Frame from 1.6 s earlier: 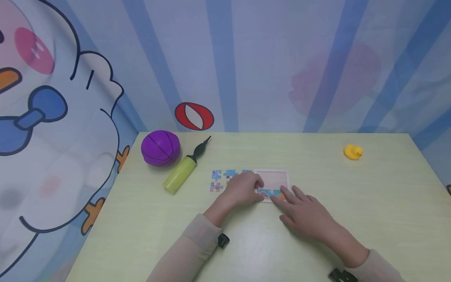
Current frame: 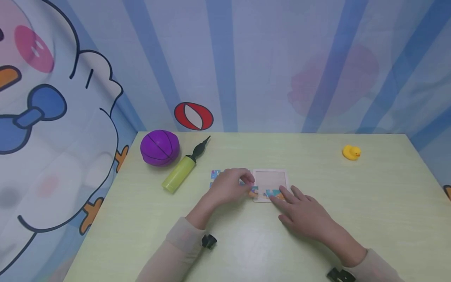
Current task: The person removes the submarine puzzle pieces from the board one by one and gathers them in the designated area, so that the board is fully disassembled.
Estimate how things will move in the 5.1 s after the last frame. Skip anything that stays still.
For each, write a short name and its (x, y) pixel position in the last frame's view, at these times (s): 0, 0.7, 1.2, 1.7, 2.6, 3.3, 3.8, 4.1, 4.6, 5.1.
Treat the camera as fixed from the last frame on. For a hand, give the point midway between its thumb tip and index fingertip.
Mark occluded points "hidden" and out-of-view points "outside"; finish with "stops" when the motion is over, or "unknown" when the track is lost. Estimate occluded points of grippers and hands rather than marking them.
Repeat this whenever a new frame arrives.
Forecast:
blue and orange corner puzzle piece: (253, 192) (219, 197) (211, 201) (210, 202) hidden (210, 201) stops
left hand: (250, 181) (220, 186) (213, 191) (214, 189) (246, 186) (263, 188) stops

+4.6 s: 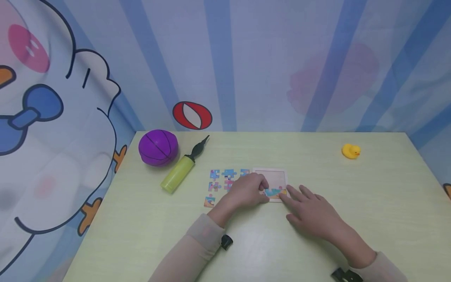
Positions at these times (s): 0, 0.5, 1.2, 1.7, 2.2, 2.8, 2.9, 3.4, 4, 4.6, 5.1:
mostly blue edge puzzle piece: (271, 193) (271, 193) (269, 194) (245, 192) (229, 197) stops
left hand: (264, 190) (264, 189) (260, 186) (239, 184) (225, 189) (224, 190) (225, 189) (231, 183) (257, 183) (270, 186) (273, 187)

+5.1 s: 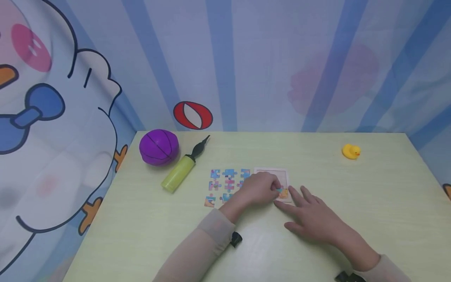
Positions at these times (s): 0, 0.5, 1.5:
mostly orange corner puzzle piece: (283, 193) (283, 193) (256, 181)
left hand: (274, 187) (275, 185) (253, 174)

